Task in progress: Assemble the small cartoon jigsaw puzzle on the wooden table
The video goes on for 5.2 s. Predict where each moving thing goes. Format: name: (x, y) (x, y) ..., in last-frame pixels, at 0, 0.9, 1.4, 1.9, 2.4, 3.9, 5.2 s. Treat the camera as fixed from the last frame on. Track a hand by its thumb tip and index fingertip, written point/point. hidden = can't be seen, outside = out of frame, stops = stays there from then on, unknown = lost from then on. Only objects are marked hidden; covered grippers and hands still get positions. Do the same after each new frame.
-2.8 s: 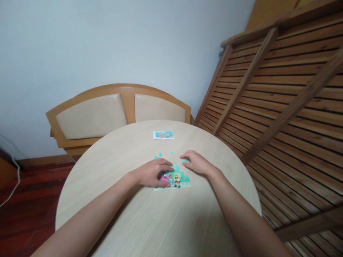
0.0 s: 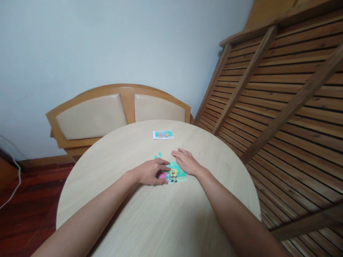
turquoise puzzle piece: (172, 153) (182, 161) (182, 162) (181, 162) (177, 163) (179, 162) (182, 161)
left hand: (166, 184)/(171, 171) (166, 184)/(171, 172) (166, 184)/(171, 171) (166, 184)/(171, 171) (167, 184)/(171, 171) (166, 184)/(172, 172) (179, 186)/(181, 171)
right hand: (177, 159)/(170, 154) (183, 162)/(184, 163) (184, 164)/(182, 163) (181, 161)/(181, 161) (178, 161)/(176, 162) (178, 161)/(179, 162) (185, 158)/(181, 157)

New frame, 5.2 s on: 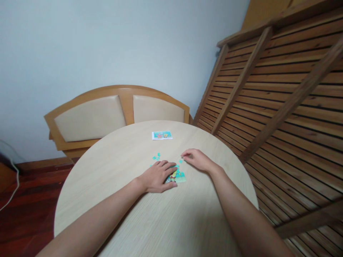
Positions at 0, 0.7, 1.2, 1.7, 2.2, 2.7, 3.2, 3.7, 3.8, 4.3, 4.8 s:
turquoise puzzle piece: hidden (186, 160) (186, 160) (187, 162) (187, 163) (184, 164) (178, 165) (178, 165) (178, 166) (178, 167) hidden
right hand: (183, 158)/(180, 158) (187, 161)/(184, 159) (187, 162)/(185, 159) (187, 165)/(186, 162) (188, 166)/(186, 163) (185, 167)/(185, 164) (180, 166)/(178, 166) (180, 166)/(178, 166) (180, 166)/(178, 166) (186, 158)/(183, 157) (185, 157)/(182, 155)

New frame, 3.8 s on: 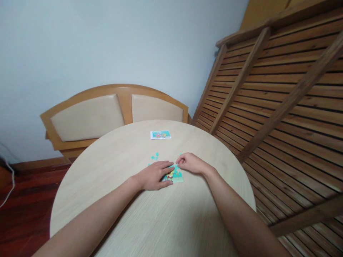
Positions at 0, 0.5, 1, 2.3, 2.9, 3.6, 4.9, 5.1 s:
turquoise puzzle piece: (181, 154) (181, 154) (181, 154) (185, 162) (185, 162) (177, 163) stops
right hand: (179, 166)/(176, 166) (184, 157)/(182, 157) (183, 157)/(180, 154) (186, 164)/(184, 161) (185, 165)/(185, 162) (177, 163)/(175, 162) stops

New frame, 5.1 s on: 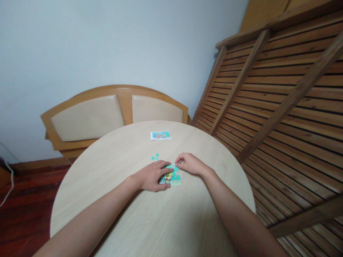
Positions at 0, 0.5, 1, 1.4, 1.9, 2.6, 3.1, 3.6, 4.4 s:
turquoise puzzle piece: (157, 154) (157, 154) (157, 154) (157, 154) (157, 154) (157, 154) (157, 155) (150, 155) hidden
left hand: (168, 188)/(174, 172) (168, 188)/(175, 172) (176, 186)/(177, 171) (176, 186)/(178, 171) (162, 160)/(162, 160) (154, 160)/(156, 160) (156, 157)/(159, 157) (149, 156)/(150, 156) (151, 159)/(151, 158)

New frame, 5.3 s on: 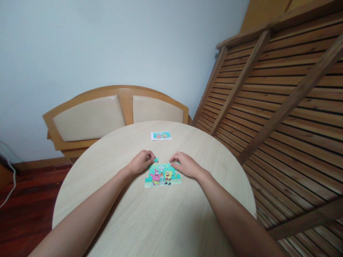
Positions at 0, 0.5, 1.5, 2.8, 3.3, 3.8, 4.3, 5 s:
turquoise puzzle piece: (156, 161) (165, 160) (174, 164) hidden hidden hidden hidden hidden
left hand: (154, 160)/(154, 161) (164, 162)/(165, 161) (169, 183)/(174, 175) (172, 185)/(175, 172) (169, 179)/(172, 174) (165, 177)/(169, 172) (158, 161)/(159, 160) (158, 160)/(157, 160)
right hand: (172, 164)/(170, 163) (168, 162)/(163, 157) (175, 170)/(175, 170) (181, 161)/(179, 158) (182, 165)/(180, 163) (177, 162)/(174, 162) (176, 161)/(174, 161) (182, 159)/(180, 159)

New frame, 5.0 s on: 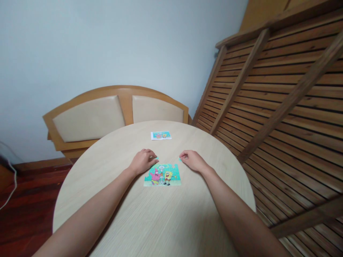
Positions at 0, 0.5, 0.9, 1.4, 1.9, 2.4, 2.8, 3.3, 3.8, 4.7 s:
turquoise puzzle piece: (157, 158) (158, 160) (163, 159) (167, 158) (175, 163) (174, 164) (173, 165) (173, 165) (172, 165) hidden
left hand: (157, 160)/(156, 159) (156, 160)/(159, 160) (160, 158)/(162, 158) (166, 160)/(166, 158) (170, 181)/(173, 175) (169, 182)/(173, 174) (170, 182)/(173, 174) (170, 182)/(174, 174) (161, 165)/(163, 164) (148, 157)/(153, 156)
right hand: (182, 159)/(180, 158) (181, 158)/(179, 158) (170, 161)/(167, 159) (170, 162)/(165, 157) (176, 166)/(173, 163) (173, 163)/(173, 164) (172, 164)/(172, 165) (173, 164)/(172, 165) (174, 165)/(173, 166) (167, 176)/(164, 162)

